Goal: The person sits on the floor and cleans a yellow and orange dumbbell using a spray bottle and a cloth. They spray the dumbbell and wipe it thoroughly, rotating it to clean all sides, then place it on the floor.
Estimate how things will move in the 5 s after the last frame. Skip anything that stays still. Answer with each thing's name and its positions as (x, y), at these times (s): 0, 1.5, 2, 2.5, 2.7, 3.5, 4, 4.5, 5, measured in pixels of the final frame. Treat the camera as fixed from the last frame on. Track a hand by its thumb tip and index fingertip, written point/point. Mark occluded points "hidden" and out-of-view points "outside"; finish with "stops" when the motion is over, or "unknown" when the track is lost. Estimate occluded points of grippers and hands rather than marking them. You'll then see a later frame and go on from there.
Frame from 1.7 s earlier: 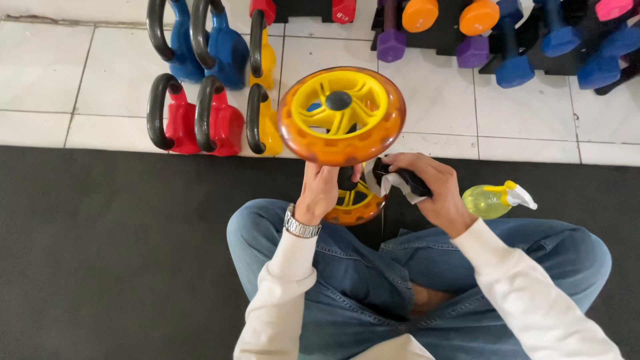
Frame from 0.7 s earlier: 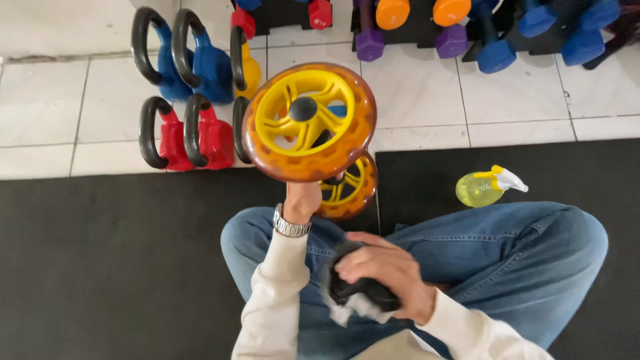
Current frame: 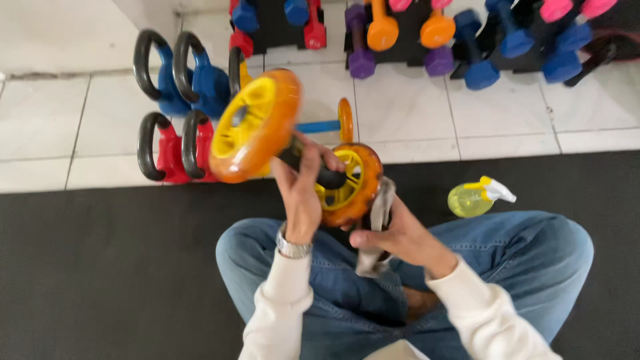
orange-wheeled dumbbell with black handle: (305, 160) (316, 184) (302, 168) (339, 196) (340, 196) (342, 192) (356, 192) (362, 192) (347, 194)
black and grey cloth: (378, 228) (384, 201) (389, 191) (392, 188) (389, 181) (336, 193) (341, 184) (378, 153) (361, 182)
left hand: (313, 155)/(319, 149) (338, 198)/(347, 213) (281, 158)/(310, 161) (314, 198)/(339, 193) (314, 202)/(327, 202) (311, 186)/(325, 172) (312, 182)/(336, 171) (317, 178)/(337, 161) (308, 179)/(320, 160)
right hand: (342, 228)/(356, 181) (398, 213)/(364, 188) (387, 181)/(362, 183) (368, 175)/(386, 182) (370, 174)/(401, 191) (344, 219)/(316, 206) (351, 213)/(325, 200) (387, 175)/(382, 155) (369, 191)/(356, 183)

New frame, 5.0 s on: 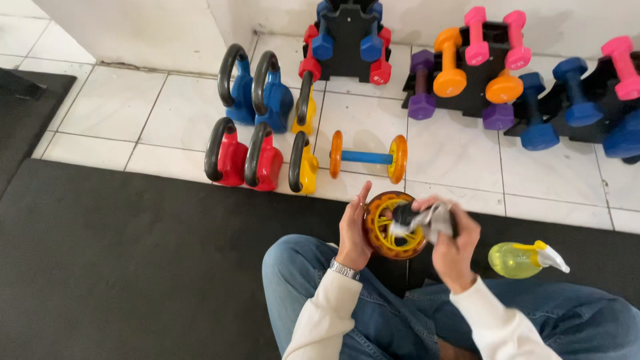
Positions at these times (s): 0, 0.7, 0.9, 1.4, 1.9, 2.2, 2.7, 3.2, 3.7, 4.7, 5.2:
orange-wheeled dumbbell with black handle: (394, 226) (387, 233) (385, 233) (386, 226) (381, 215) (374, 218) (380, 211) (392, 205) (391, 226) (370, 225) (385, 246)
black and grey cloth: (424, 220) (386, 204) (412, 209) (417, 205) (412, 185) (409, 218) (401, 206) (377, 219) (436, 206) (392, 274) (362, 213)
left hand: (360, 205)/(371, 188) (357, 202)/(363, 191) (357, 210)/(364, 197) (366, 248)/(363, 238) (353, 208)/(360, 226) (339, 216)/(351, 220) (364, 214)/(380, 213) (346, 216)/(368, 205) (355, 215)/(371, 220) (332, 222)/(350, 225) (353, 221)/(365, 231)
right hand: (435, 230)/(416, 219) (390, 201)/(383, 196) (418, 222)/(417, 216) (409, 213)/(411, 200) (409, 196)/(407, 194) (413, 231)/(403, 221) (406, 218)/(407, 209) (377, 242)/(369, 236) (440, 212)/(438, 181) (408, 262)/(410, 255) (368, 220)/(361, 212)

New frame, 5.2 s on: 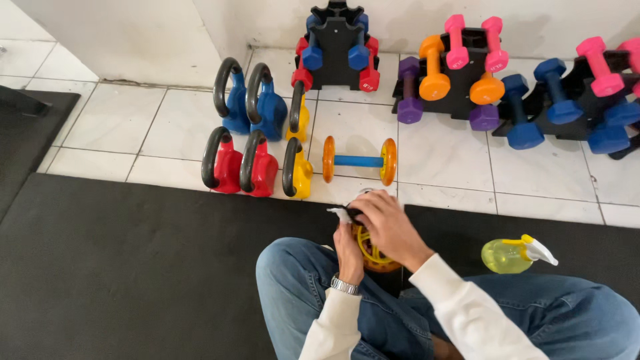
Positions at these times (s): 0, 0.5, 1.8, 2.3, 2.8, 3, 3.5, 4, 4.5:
orange-wheeled dumbbell with black handle: (378, 243) (376, 235) (379, 234) (380, 232) (380, 243) (381, 237) (368, 231) (380, 234) (371, 224)
black and grey cloth: (352, 210) (368, 206) (393, 206) (385, 194) (353, 214) (383, 202) (391, 270) (395, 203) (378, 251)
left hand: (346, 219)/(359, 229) (351, 216)/(362, 215) (356, 215)/(363, 223) (353, 212)/(364, 225) (354, 217)/(366, 218) (351, 209)/(363, 223) (330, 222)/(347, 224) (346, 215)/(363, 224) (342, 211)/(354, 218)
right hand: (358, 217)/(352, 209) (369, 228)/(361, 217) (401, 223)/(399, 216) (399, 213)/(387, 207) (360, 216)/(354, 212) (381, 206)/(376, 200) (400, 254)/(392, 243) (391, 212)/(394, 203) (390, 269)/(377, 259)

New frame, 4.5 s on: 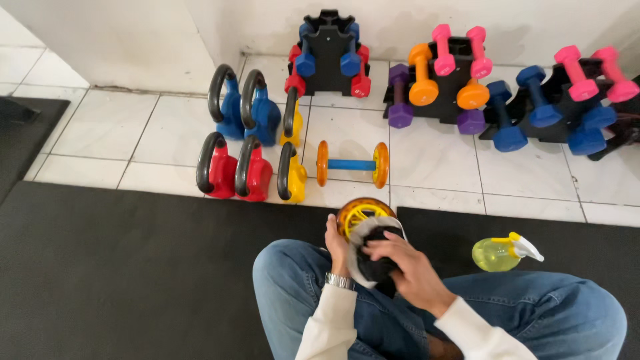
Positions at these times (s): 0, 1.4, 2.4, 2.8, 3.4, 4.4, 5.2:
orange-wheeled dumbbell with black handle: (367, 225) (401, 214) (365, 207) (358, 205) (368, 207) (349, 211) (363, 208)
black and grey cloth: (375, 250) (404, 220) (390, 248) (412, 222) (392, 254) (389, 274) (400, 252)
left hand: (338, 213)/(350, 220) (395, 215)/(393, 205) (374, 208)/(372, 212) (359, 204)/(365, 204) (380, 214)/(373, 218) (349, 208)/(346, 202) (370, 206)/(373, 207)
right hand: (387, 268)/(373, 258) (387, 226)/(390, 220) (409, 262)/(388, 251) (418, 225)/(415, 225) (395, 266)/(383, 268) (398, 264)/(397, 268) (426, 257)/(397, 246)

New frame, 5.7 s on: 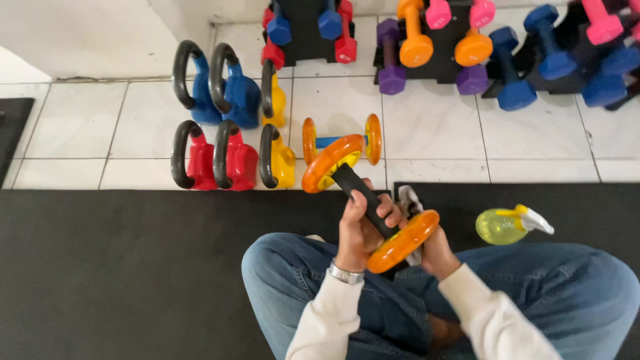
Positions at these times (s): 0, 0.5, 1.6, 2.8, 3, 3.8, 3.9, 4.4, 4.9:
orange-wheeled dumbbell with black handle: (368, 202) (327, 199) (371, 210) (366, 224) (376, 239) (358, 223) (365, 218) (355, 208) (375, 227)
black and grey cloth: (409, 212) (428, 209) (409, 215) (402, 247) (412, 246) (397, 228) (405, 220) (373, 247) (392, 197)
left hand: (355, 195)/(371, 191) (320, 200)/(329, 196) (351, 198)/(341, 183) (344, 226)/(339, 223) (362, 228)/(341, 215) (323, 213)/(332, 220) (333, 214)/(337, 218) (324, 200)/(330, 206) (337, 201)/(364, 197)
right hand: (392, 239)/(388, 228) (432, 238)/(444, 211) (390, 199)/(397, 200) (405, 228)/(403, 220) (388, 237)/(400, 219) (379, 215)/(395, 213) (389, 206)/(401, 203) (375, 246)/(381, 223) (383, 212)/(390, 197)

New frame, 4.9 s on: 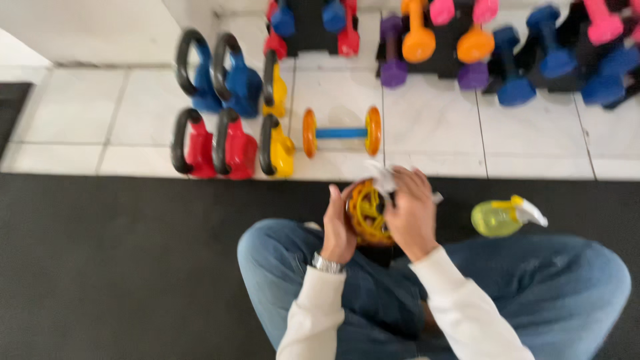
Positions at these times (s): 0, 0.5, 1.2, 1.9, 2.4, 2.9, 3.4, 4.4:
orange-wheeled dumbbell with black handle: (372, 212) (378, 210) (376, 196) (397, 201) (358, 168) (344, 111) (348, 122) (346, 98)
black and grey cloth: (390, 182) (421, 174) (388, 244) (385, 229) (341, 192) (371, 181) (377, 174) (386, 136)
orange-wheeled dumbbell with blue handle: (342, 132) (342, 132) (342, 132) (345, 118) (340, 85) (340, 85) hidden hidden
left hand: (334, 185)/(361, 182) (310, 188)/(366, 179) (353, 178)/(361, 171) (355, 145)/(362, 133) (338, 133)/(343, 126) (325, 117)/(318, 95) (326, 135)/(315, 134) (328, 109)/(304, 91)
right hand: (380, 197)/(388, 181) (418, 183)/(407, 175) (385, 230)/(398, 194) (386, 201)/(385, 201) (351, 154)/(356, 175) (373, 157)/(389, 154) (370, 148)/(380, 140) (369, 113)/(374, 99)

